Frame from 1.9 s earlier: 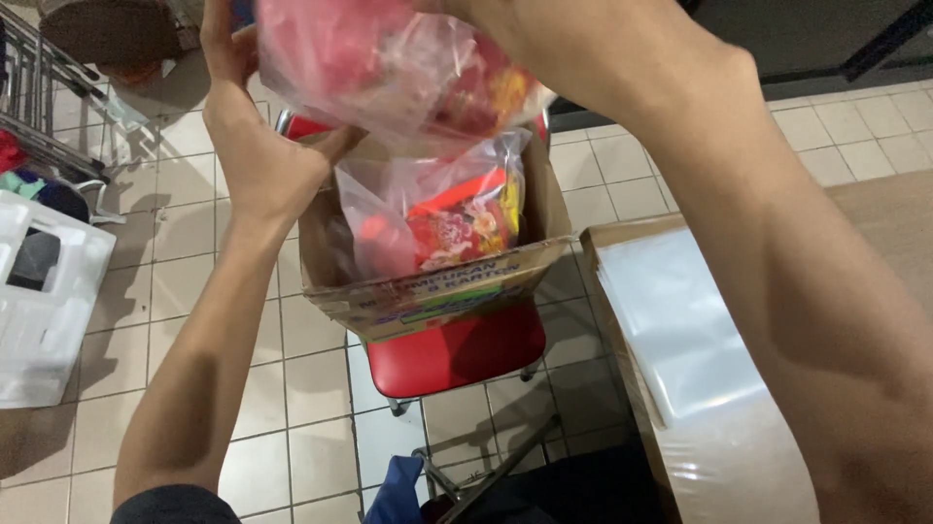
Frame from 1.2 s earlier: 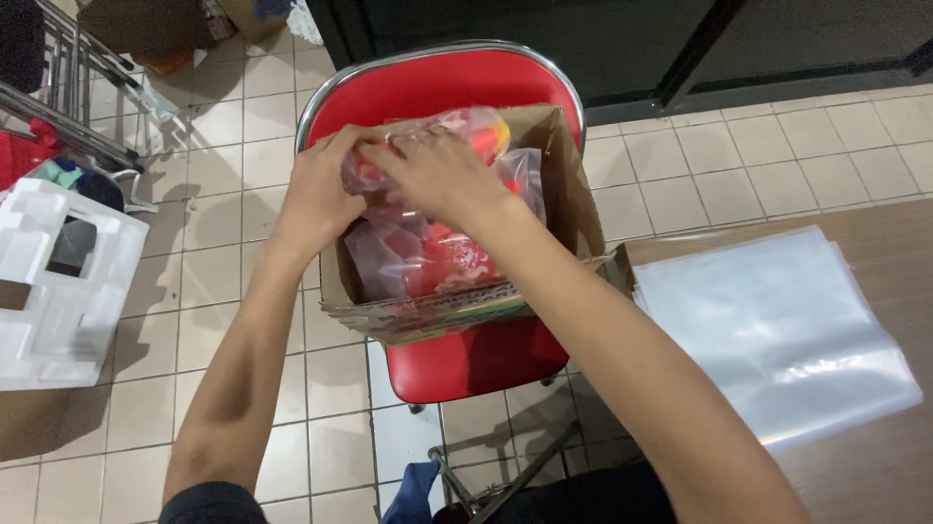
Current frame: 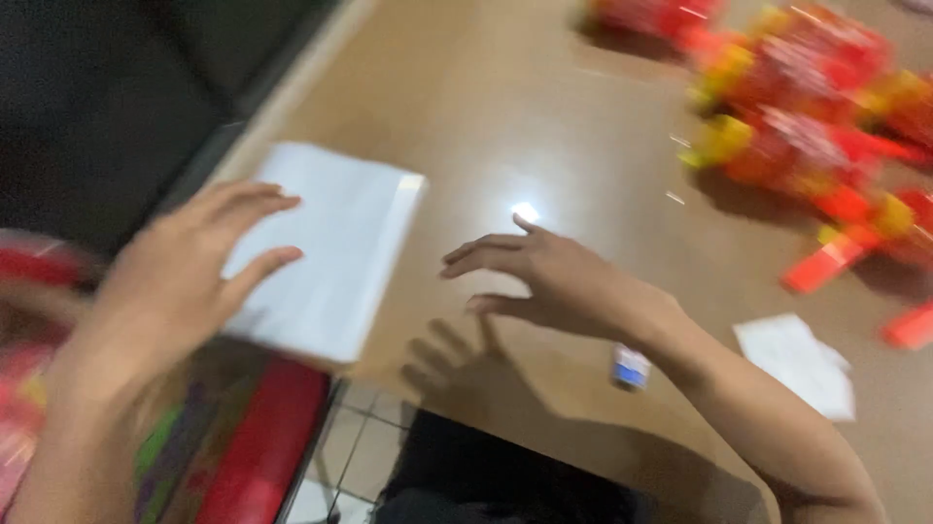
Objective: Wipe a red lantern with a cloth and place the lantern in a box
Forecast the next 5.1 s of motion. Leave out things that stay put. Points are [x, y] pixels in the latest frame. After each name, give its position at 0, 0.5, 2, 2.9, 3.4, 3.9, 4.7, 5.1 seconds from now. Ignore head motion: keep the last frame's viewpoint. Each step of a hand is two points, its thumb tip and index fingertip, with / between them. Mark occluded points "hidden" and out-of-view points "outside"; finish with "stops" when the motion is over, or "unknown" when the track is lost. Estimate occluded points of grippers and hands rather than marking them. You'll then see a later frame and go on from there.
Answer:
red lantern with yellow tassel: [649, 15] [649, 15] outside [739, 214] [692, 232] [694, 229] [690, 231] [673, 233]
white wiping cloth: [796, 364] [796, 364] [796, 364] [796, 364] [796, 364] outside outside [884, 205]
orange-red lantern handle tube: hidden hidden [738, 82] outside [920, 402] [926, 433] stops
left hand: [294, 256]/[299, 202] [496, 246]/[493, 226] [651, 5]/outside [661, 257]/[644, 140] [625, 276]/[618, 158] [630, 259]/[620, 172] [629, 262]/[620, 172] [621, 271]/[621, 170]
right hand: [473, 313]/[449, 281] [579, 274]/[566, 254] outside [761, 324]/[761, 296] [748, 347]/[754, 323] [901, 394]/[897, 372] outside [720, 224]/[737, 198]

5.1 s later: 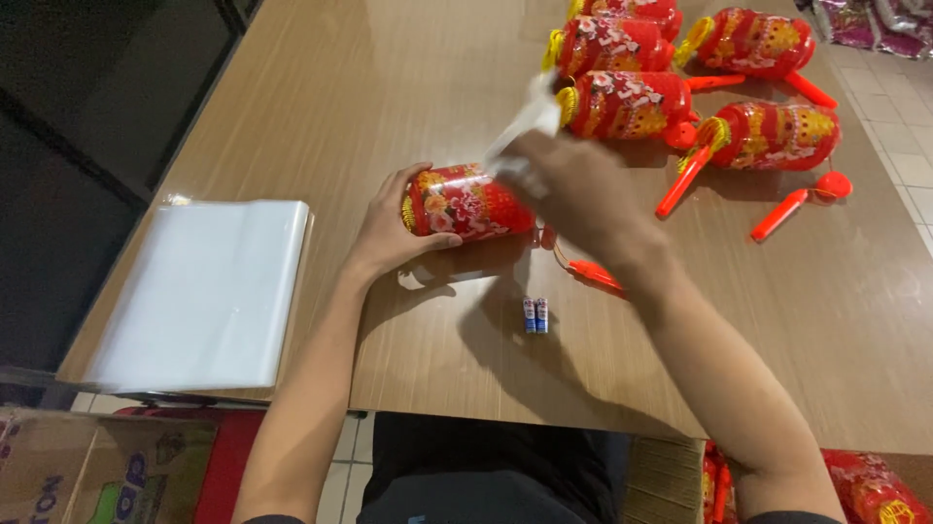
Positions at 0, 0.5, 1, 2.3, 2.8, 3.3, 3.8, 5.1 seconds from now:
red lantern with yellow tassel: [466, 202] [438, 203] [438, 207] [439, 209] [452, 216] [450, 200] [464, 197] [460, 188]
white wiping cloth: [525, 134] [471, 203] [461, 238] [471, 214] [453, 211] [483, 206] [452, 204] [467, 205]
left hand: [461, 249]/[430, 164] [453, 244]/[429, 162] [441, 258]/[427, 162] [450, 260]/[392, 149] [447, 265]/[409, 159] [449, 250]/[416, 165] [442, 236]/[412, 182] [445, 252]/[422, 184]
right hand: [504, 183]/[507, 159] [479, 170]/[466, 161] [448, 252]/[442, 161] [430, 175]/[450, 164] [412, 157]/[449, 188] [455, 210]/[466, 160] [420, 221]/[412, 173] [445, 212]/[437, 161]

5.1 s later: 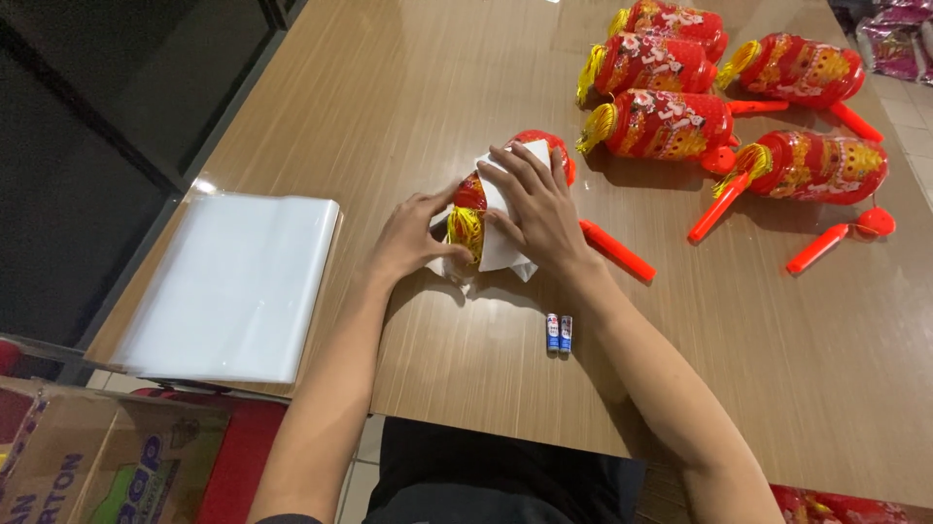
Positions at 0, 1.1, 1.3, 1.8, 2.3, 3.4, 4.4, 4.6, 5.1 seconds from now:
white wiping cloth: [506, 211] [496, 212] [522, 201] [495, 209] [525, 208] [516, 214] [467, 211] [469, 211] [483, 221]
left hand: [476, 256]/[458, 187] [472, 240]/[459, 186] [473, 232]/[457, 187] [475, 206]/[448, 225] [465, 191]/[433, 233] [448, 178]/[432, 232] [430, 189]/[445, 231] [422, 177]/[437, 232] [488, 254]/[456, 165]
right hand: [482, 217]/[477, 165] [471, 217]/[467, 165] [515, 174]/[525, 136] [466, 230]/[499, 164] [511, 197]/[541, 144] [503, 204]/[534, 152] [451, 254]/[440, 189] [464, 247]/[445, 191] [463, 265]/[456, 188]

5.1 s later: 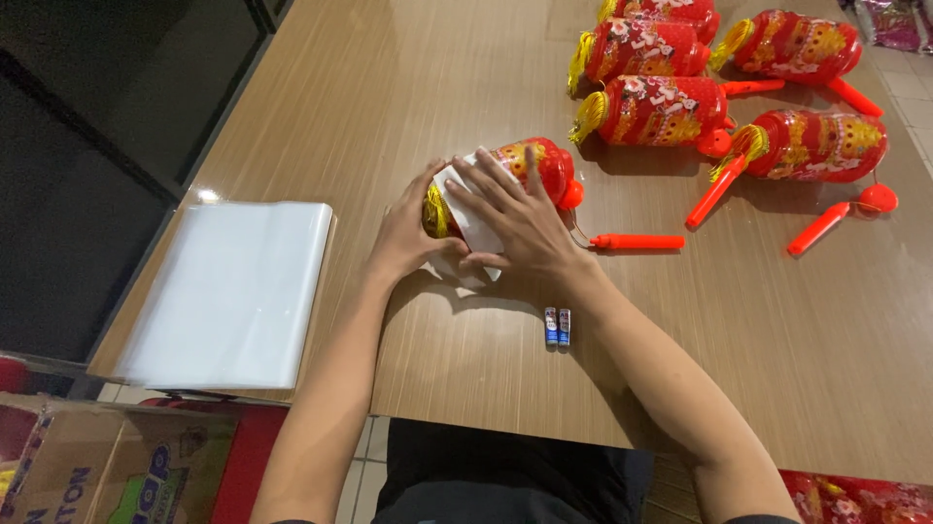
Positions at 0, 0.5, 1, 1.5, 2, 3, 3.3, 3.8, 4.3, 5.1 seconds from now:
red lantern with yellow tassel: [499, 189] [504, 182] [492, 181] [493, 188] [487, 184] [466, 187] [471, 190] [479, 195] [489, 187] [489, 187]
white wiping cloth: [472, 215] [508, 215] [542, 206] [549, 201] [604, 148] [541, 232] [534, 233] [549, 232] [601, 197] [682, 186]
orange-red lantern handle tube: [641, 242] [641, 242] [641, 242] [641, 242] [641, 242] [641, 242] [641, 242] [641, 242] [641, 242] [669, 234]
left hand: [478, 248]/[443, 160] [492, 266]/[453, 161] [486, 228]/[448, 164] [472, 249]/[447, 167] [462, 238]/[434, 158] [402, 172]/[402, 158] [405, 171]/[401, 157] [420, 173]/[401, 149] [561, 227]/[560, 197] [593, 242]/[589, 228]
right hand: [454, 260]/[443, 184] [493, 215]/[486, 169] [549, 173]/[554, 136] [565, 157]/[549, 150] [637, 134]/[610, 132] [547, 222]/[547, 199] [539, 234]/[544, 204] [553, 222]/[546, 209] [615, 182]/[606, 192] [712, 187]/[693, 169]

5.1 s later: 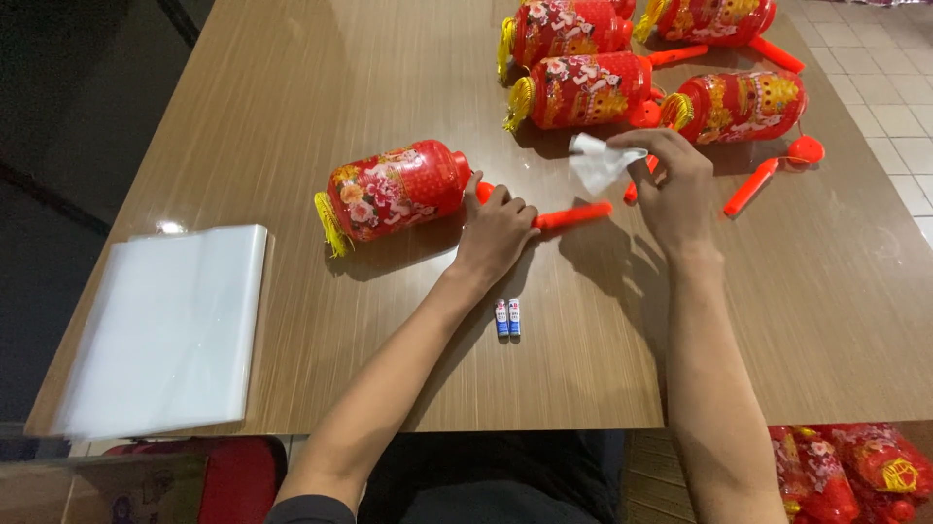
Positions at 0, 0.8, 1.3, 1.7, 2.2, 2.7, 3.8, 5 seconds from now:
white wiping cloth: [601, 162] [535, 227] [530, 230] [558, 223] [588, 210] [573, 209] [621, 167] [540, 193]
orange-red lantern handle tube: [574, 215] [539, 217] [537, 224] [533, 212] [539, 205] [525, 209] [528, 224] [522, 227]
left hand: [534, 227]/[528, 214] [522, 212]/[521, 209] [524, 220]/[515, 214] [520, 216]/[512, 204] [509, 205]/[502, 197] [505, 203]/[500, 202] [505, 220]/[497, 211] [514, 228]/[510, 199]
right hand: [631, 159]/[607, 143] [545, 228]/[537, 208] [534, 235]/[532, 211] [559, 224]/[554, 203] [585, 209]/[584, 193] [571, 221]/[572, 196] [659, 160]/[643, 154] [531, 227]/[529, 217]

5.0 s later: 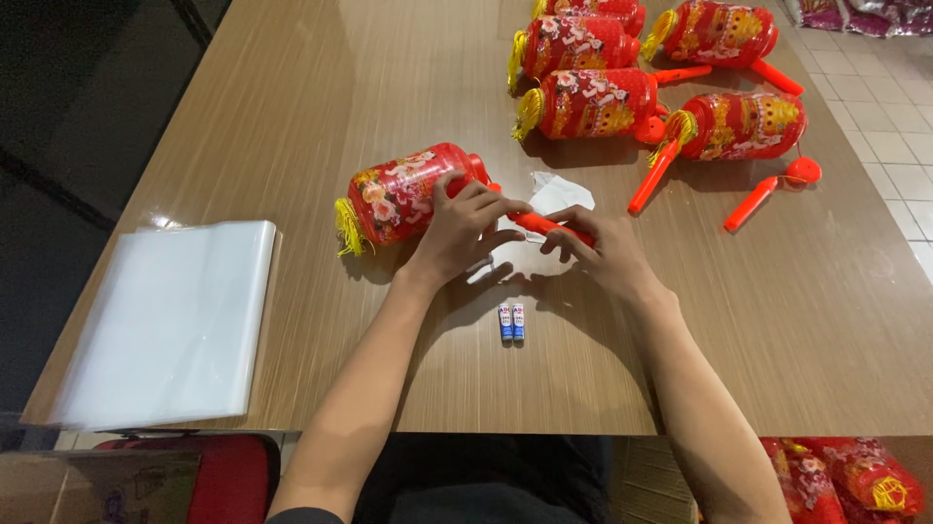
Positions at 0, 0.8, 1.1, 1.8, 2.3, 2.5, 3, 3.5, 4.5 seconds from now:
orange-red lantern handle tube: [554, 230] [559, 227] [555, 226] [558, 221] [557, 221] [551, 222] [564, 225] [549, 222] [502, 199]
blue and white battery: [519, 322] [519, 322] [519, 322] [519, 322] [519, 322] [519, 322] [519, 322] [519, 322] [534, 301]
left hand: [526, 235]/[524, 207] [522, 226]/[509, 211] [520, 224]/[509, 211] [520, 222]/[514, 206] [521, 221]/[509, 211] [520, 223]/[506, 215] [520, 267]/[504, 243] [533, 254]/[531, 206] [516, 203]/[522, 191]
right hand: [545, 235]/[542, 225] [551, 242]/[564, 216] [556, 228]/[553, 220] [556, 230]/[561, 210] [549, 231]/[550, 203] [557, 226]/[549, 213] [558, 242]/[570, 215] [544, 244]/[556, 215] [541, 304]/[539, 291]

